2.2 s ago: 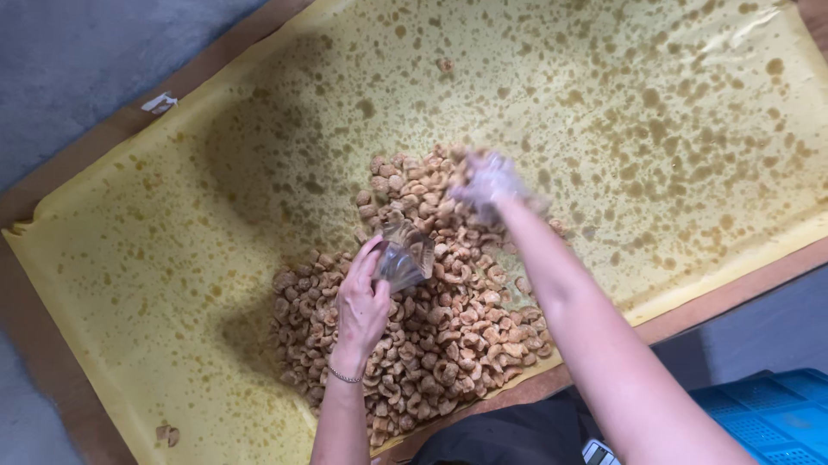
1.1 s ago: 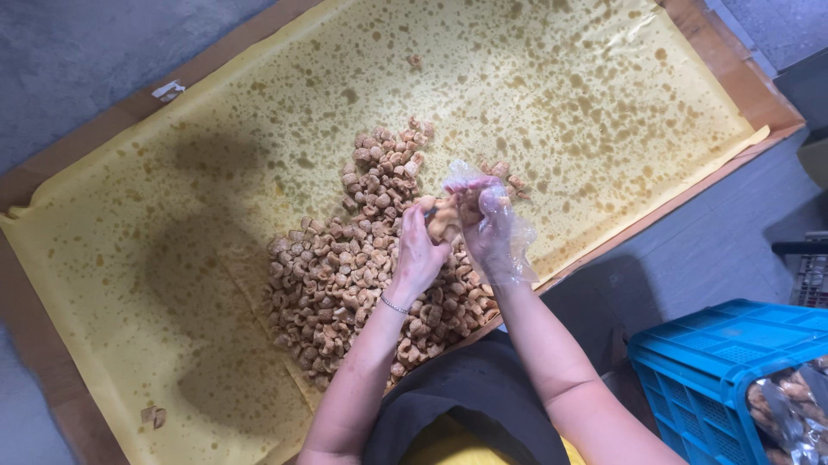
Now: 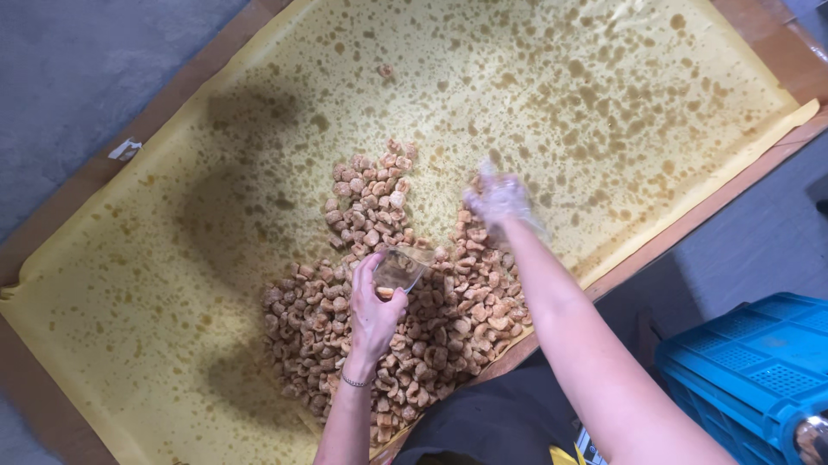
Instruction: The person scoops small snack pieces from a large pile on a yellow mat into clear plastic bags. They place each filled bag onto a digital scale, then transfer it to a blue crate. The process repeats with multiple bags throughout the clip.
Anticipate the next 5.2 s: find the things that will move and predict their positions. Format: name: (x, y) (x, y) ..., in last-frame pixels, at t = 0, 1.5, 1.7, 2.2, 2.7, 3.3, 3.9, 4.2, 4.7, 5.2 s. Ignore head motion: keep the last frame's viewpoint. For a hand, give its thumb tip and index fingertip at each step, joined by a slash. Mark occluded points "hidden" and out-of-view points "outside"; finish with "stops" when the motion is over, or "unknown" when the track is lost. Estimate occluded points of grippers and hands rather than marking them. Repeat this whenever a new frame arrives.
clear plastic pouch: (400, 271) (400, 282) (397, 285) (375, 311) (369, 297) (348, 282) (361, 300) (387, 291) (376, 326) (319, 325)
handful of golden snack pieces: (492, 194) (395, 280) hidden hidden hidden hidden (410, 249) (379, 301) hidden hidden
left hand: (398, 288)/(378, 251) (405, 308)/(370, 263) (397, 308)/(373, 260) (368, 328)/(355, 286) (364, 325)/(342, 280) (344, 315)/(323, 274) (358, 326)/(336, 280) (398, 310)/(360, 273) (364, 347)/(361, 306) (311, 347)/(296, 305)
right hand: (474, 196)/(481, 190) (401, 247)/(408, 209) (395, 244)/(394, 216) (459, 196)/(465, 183) (390, 116)/(399, 90) (361, 184)/(378, 158) (405, 253)/(404, 242) (394, 285)/(381, 273) (442, 256)/(426, 266) (404, 191)/(414, 179)

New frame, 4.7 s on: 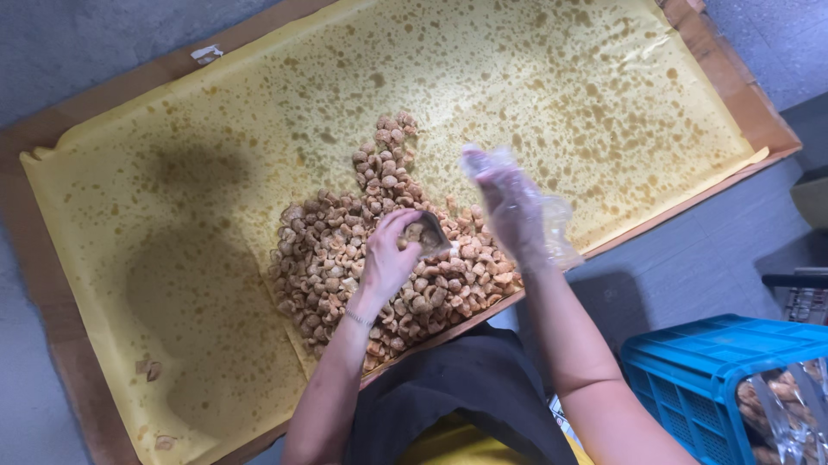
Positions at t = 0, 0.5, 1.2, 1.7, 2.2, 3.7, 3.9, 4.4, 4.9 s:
clear plastic pouch: (424, 235) (378, 224) (373, 218) (394, 226) (417, 231) (409, 226) (420, 225) (415, 209) (410, 217)
handful of golden snack pieces: hidden hidden hidden hidden (439, 216) hidden hidden (447, 180) hidden
left hand: (412, 248)/(415, 217) (365, 238)/(364, 201) (360, 242)/(365, 205) (381, 246)/(378, 201) (417, 250)/(405, 210) (400, 236)/(399, 207) (402, 238)/(407, 207) (405, 220)/(409, 185) (392, 228)/(402, 195)
right hand: (509, 168)/(489, 182) (453, 166)/(460, 163) (388, 163)/(393, 144) (440, 189)/(438, 186) (453, 184)/(458, 173) (513, 214)/(515, 210) (498, 221)/(496, 222) (438, 196)/(438, 156) (492, 186)/(492, 169)

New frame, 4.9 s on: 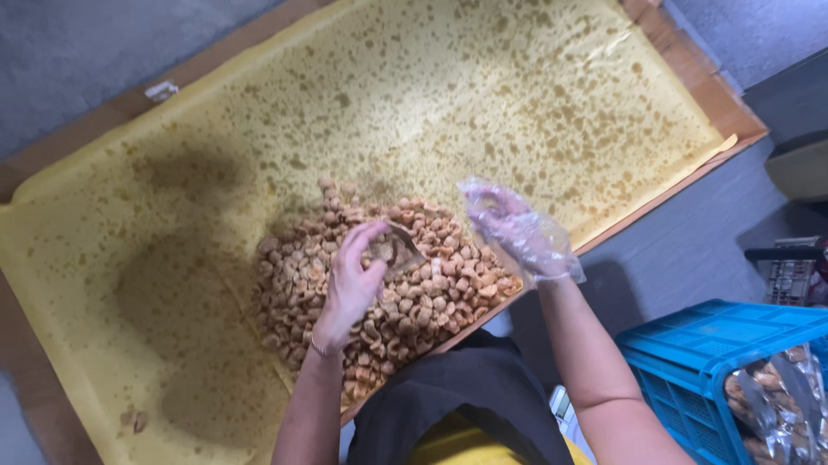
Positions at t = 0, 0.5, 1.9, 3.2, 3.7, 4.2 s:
clear plastic pouch: (393, 248) (372, 253) (486, 351) outside outside outside
left hand: (376, 262)/(383, 228) (365, 269)/(358, 232) (461, 350)/(495, 334) outside outside outside
right hand: (471, 214)/(470, 195) (459, 227)/(458, 211) (538, 362)/(540, 341) outside outside outside

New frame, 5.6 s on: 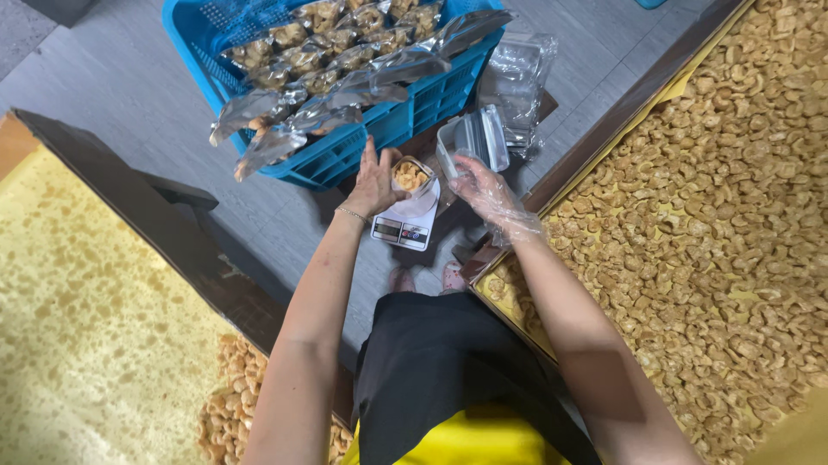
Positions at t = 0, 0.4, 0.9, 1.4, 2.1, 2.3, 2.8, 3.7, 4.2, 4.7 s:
clear plastic pouch: (413, 180) (412, 173) (331, 194) outside outside outside outside outside outside outside
left hand: (408, 197)/(397, 154) (407, 180)/(410, 172) (267, 175)/(248, 188) outside outside outside outside outside outside outside
right hand: (452, 185)/(455, 158) (451, 194)/(454, 171) (413, 203)/(401, 191) (289, 371)/(272, 373) outside outside outside outside outside outside

